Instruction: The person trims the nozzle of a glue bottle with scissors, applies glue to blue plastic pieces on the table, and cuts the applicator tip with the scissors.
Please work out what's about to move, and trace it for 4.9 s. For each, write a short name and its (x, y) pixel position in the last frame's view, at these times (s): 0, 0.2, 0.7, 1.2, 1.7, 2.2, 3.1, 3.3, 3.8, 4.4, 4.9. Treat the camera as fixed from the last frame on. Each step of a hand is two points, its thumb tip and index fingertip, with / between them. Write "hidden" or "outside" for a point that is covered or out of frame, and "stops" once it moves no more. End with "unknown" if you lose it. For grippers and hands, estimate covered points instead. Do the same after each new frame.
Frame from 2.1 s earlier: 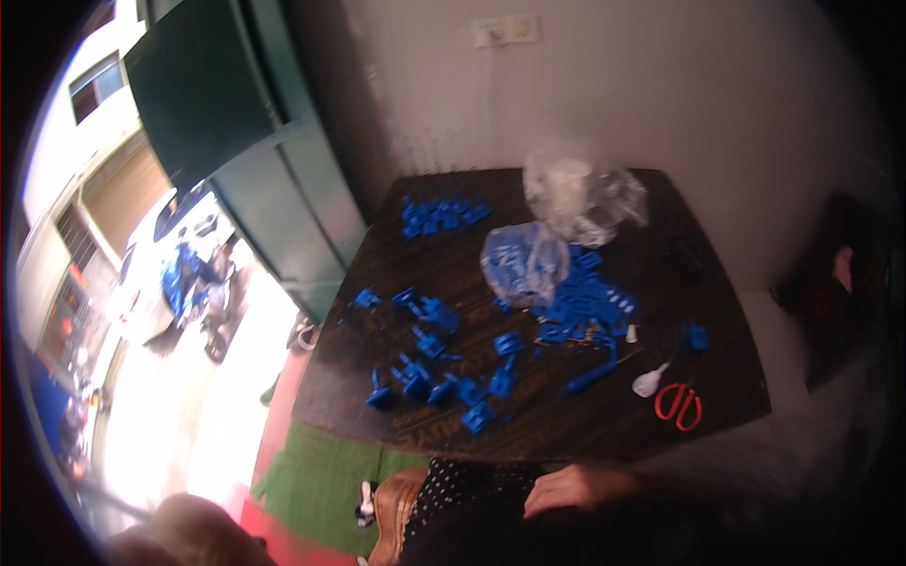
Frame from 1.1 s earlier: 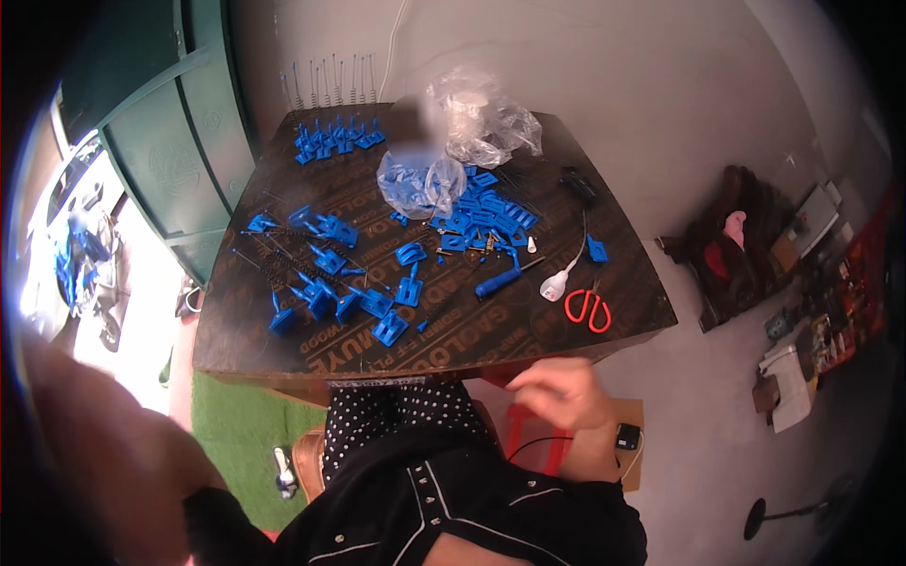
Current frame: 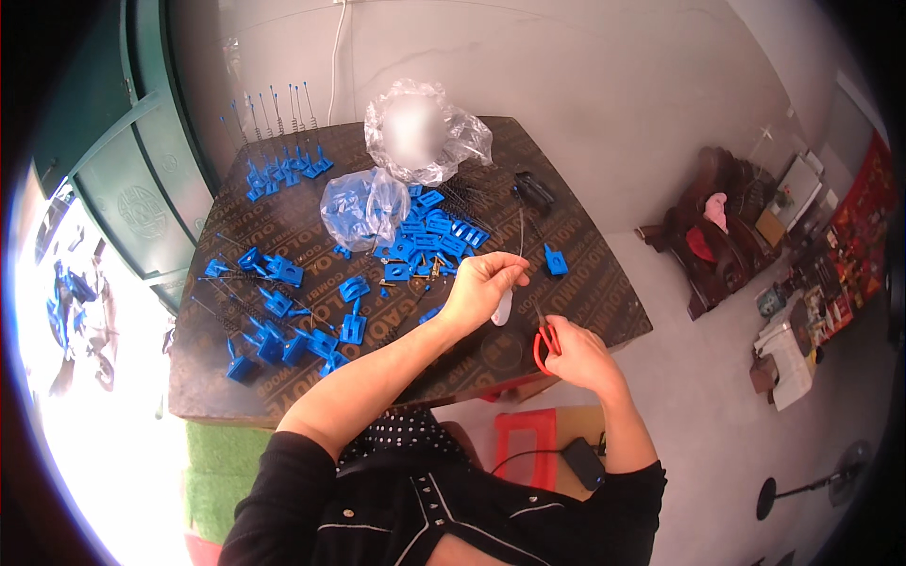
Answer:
red-handled scissors: (545, 337) (571, 329) (555, 311) (558, 310) (566, 311) (563, 315) (565, 316) (565, 318) (565, 321) (562, 327) (560, 329)
left hand: (519, 270)/(525, 269) (519, 267)/(529, 268) (526, 279)/(536, 278) (531, 288)/(544, 282) (537, 289)/(545, 288) (532, 292)/(542, 289) (542, 295)/(549, 295) (544, 296)/(550, 298) (545, 297)/(554, 303) (543, 300)/(551, 310) (538, 298)/(545, 310)
right hand: (555, 351)/(554, 320) (551, 339)/(557, 317) (540, 315)/(554, 286) (542, 312)/(559, 286) (554, 313)/(566, 286) (548, 318)/(561, 297) (549, 320)/(573, 306) (545, 319)/(575, 310) (546, 326)/(571, 308) (540, 328)/(568, 315) (535, 328)/(563, 317)

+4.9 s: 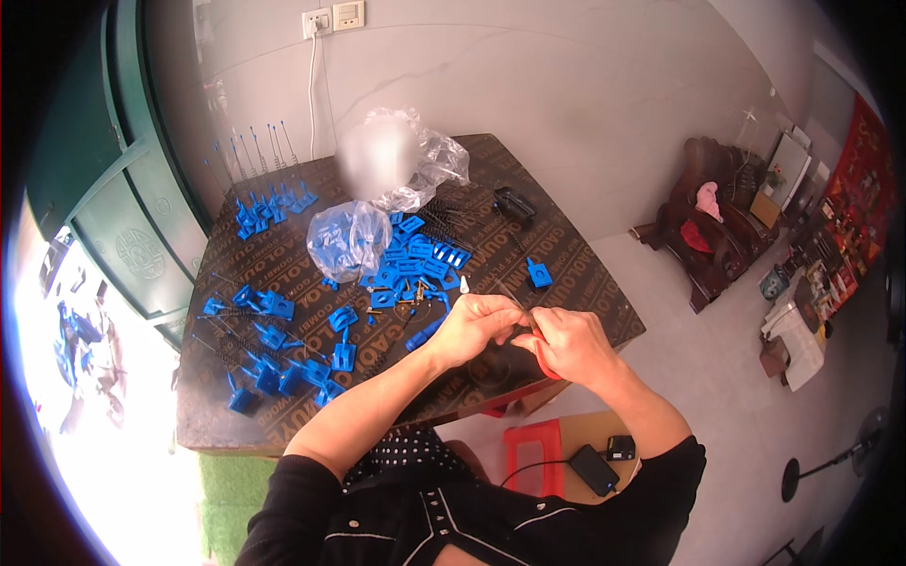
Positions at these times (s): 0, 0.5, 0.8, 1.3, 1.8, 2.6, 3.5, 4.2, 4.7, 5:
small white glue bottle with long nozzle: hidden (470, 342) (472, 341) (474, 344) (470, 346) (436, 382) (400, 381) (462, 334) (452, 345) (445, 349)
red-handled scissors: (539, 341) (536, 322) (525, 323) (548, 256) (545, 261) stops
left hand: (517, 313)/(526, 324) (485, 313)/(499, 309) (481, 316)/(495, 309) (482, 327)/(489, 316) (476, 332)/(484, 324) (444, 368)/(457, 361) (387, 362)/(400, 350) (240, 388)/(239, 384) (340, 400)/(328, 388) (337, 393)/(330, 385)
right hand: (517, 343)/(544, 329) (538, 326)/(543, 313) (528, 325)/(538, 322) (553, 255)/(556, 255) (552, 262)/(554, 261) (449, 348)/(453, 344) (431, 361)/(397, 364) (475, 332)/(455, 319) (465, 339)/(448, 328) (454, 345)/(441, 335)

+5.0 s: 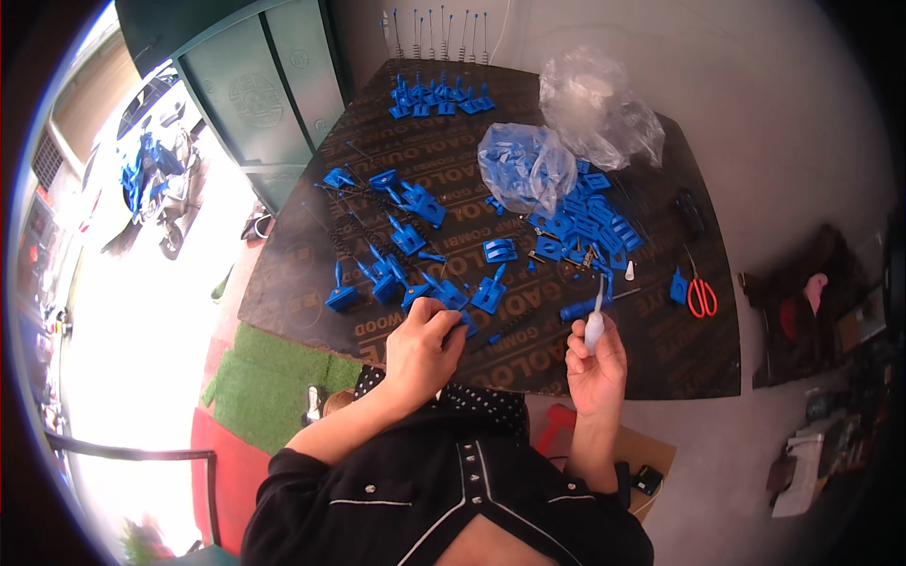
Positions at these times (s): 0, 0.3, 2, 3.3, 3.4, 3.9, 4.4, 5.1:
small white glue bottle with long nozzle: (595, 331) (575, 332) (574, 340) (578, 344) (579, 343) (577, 336) (576, 334) (580, 327)
right hand: (607, 333)/(596, 315) (591, 332)/(577, 314) (566, 341)/(576, 322) (563, 349)/(577, 326) (563, 347)/(577, 322) (562, 341)/(573, 312) (560, 339)/(569, 311) (568, 331)/(576, 305)

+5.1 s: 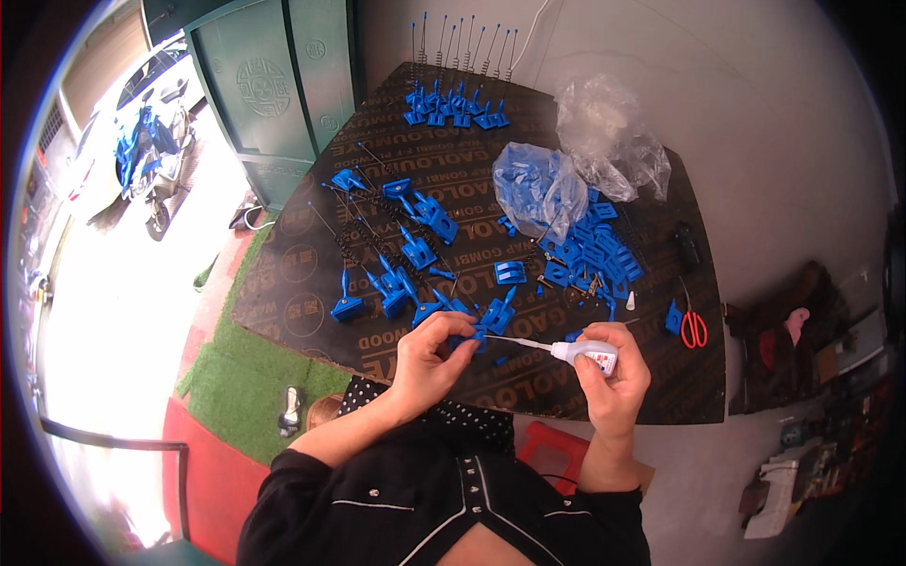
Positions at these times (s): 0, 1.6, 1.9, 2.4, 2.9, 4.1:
small white glue bottle with long nozzle: (590, 355) (550, 351) (542, 362) (531, 372) (543, 379) (554, 404)
blue plastic bracket piece: (471, 340) (463, 349) (460, 350) (457, 348) stops
left hand: (474, 342)/(470, 333) (464, 355)/(465, 341) (456, 357)/(459, 330) (539, 380)/(543, 344) (552, 359)/(566, 350) (564, 390)/(573, 383)
right hand: (578, 358)/(588, 335) (567, 353)/(552, 335) (555, 346)/(536, 342) (540, 358)/(521, 370) (568, 370)/(527, 364) (601, 374)/(593, 363)

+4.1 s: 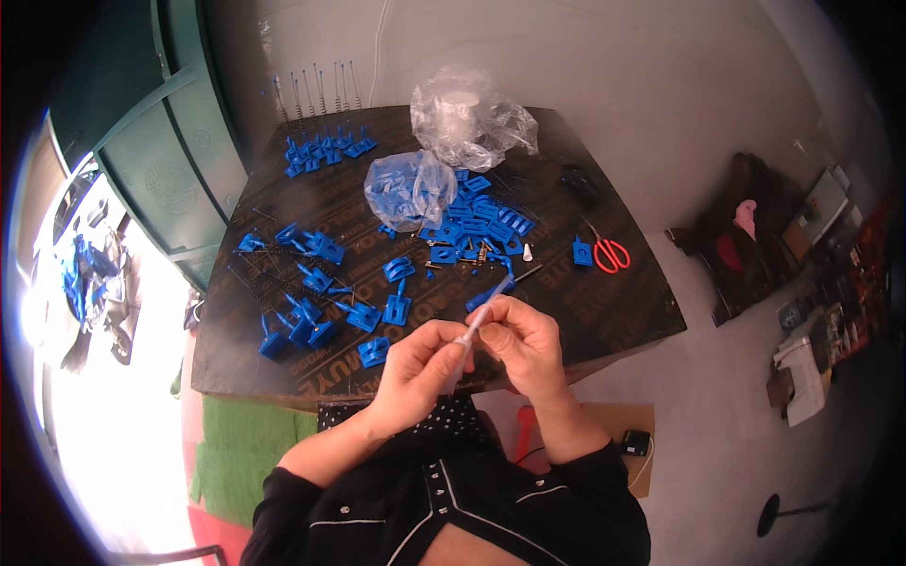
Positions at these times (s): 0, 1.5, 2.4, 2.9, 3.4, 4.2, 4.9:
small white glue bottle with long nozzle: (456, 365) (426, 348) (436, 384) hidden hidden (439, 405) (437, 405)
red-handled scissors: (606, 249) (551, 310) (515, 346) (525, 348) (532, 360) (523, 375) (528, 378)
left hand: (459, 349)/(470, 341) (453, 308)/(460, 307) (456, 335)/(473, 321) (473, 350)/(495, 325) (486, 350)/(501, 340) (494, 350)/(502, 357) (497, 351)/(501, 361)
right hand: (486, 321)/(479, 315) (538, 317)/(527, 281) (505, 347)/(498, 320) (517, 346)/(512, 317) (518, 359)/(517, 332) (513, 369)/(514, 344) (518, 368)/(520, 347)

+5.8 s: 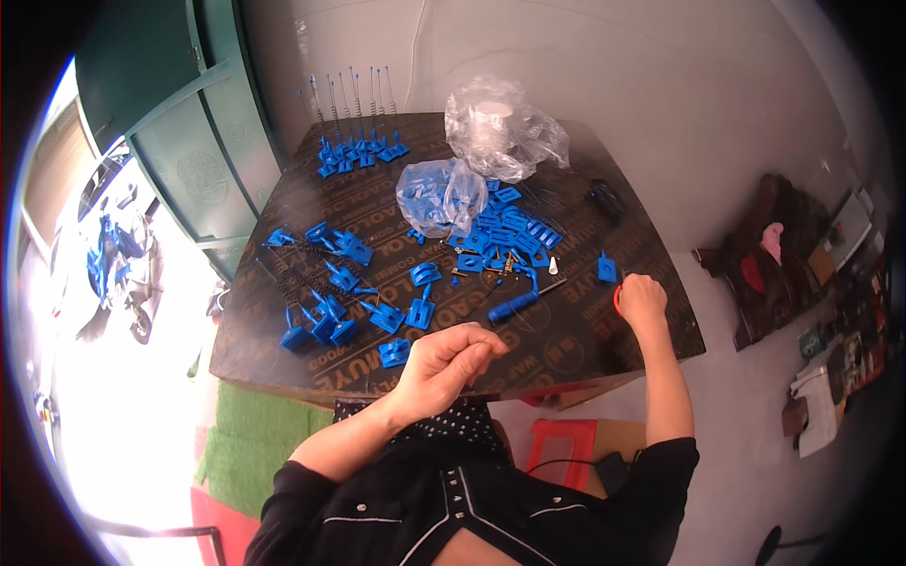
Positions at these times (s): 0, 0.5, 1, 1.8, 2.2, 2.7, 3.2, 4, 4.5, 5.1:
small white glue bottle with long nozzle: (459, 380) (456, 353) (514, 339) (498, 349) (491, 353) (497, 351) (504, 350) stops
left hand: (485, 348)/(502, 349) (429, 305)/(455, 294) (375, 350)/(373, 332) (399, 363)/(391, 337) (407, 359)/(396, 332) (411, 362)/(402, 335) stops
right hand: (628, 290)/(630, 294) (494, 343)/(451, 324) (528, 333)/(505, 317) (512, 341)/(492, 334) (501, 344)/(485, 338) (494, 349)/(490, 335) (496, 350)/(496, 335) (496, 352)/(499, 333) stops

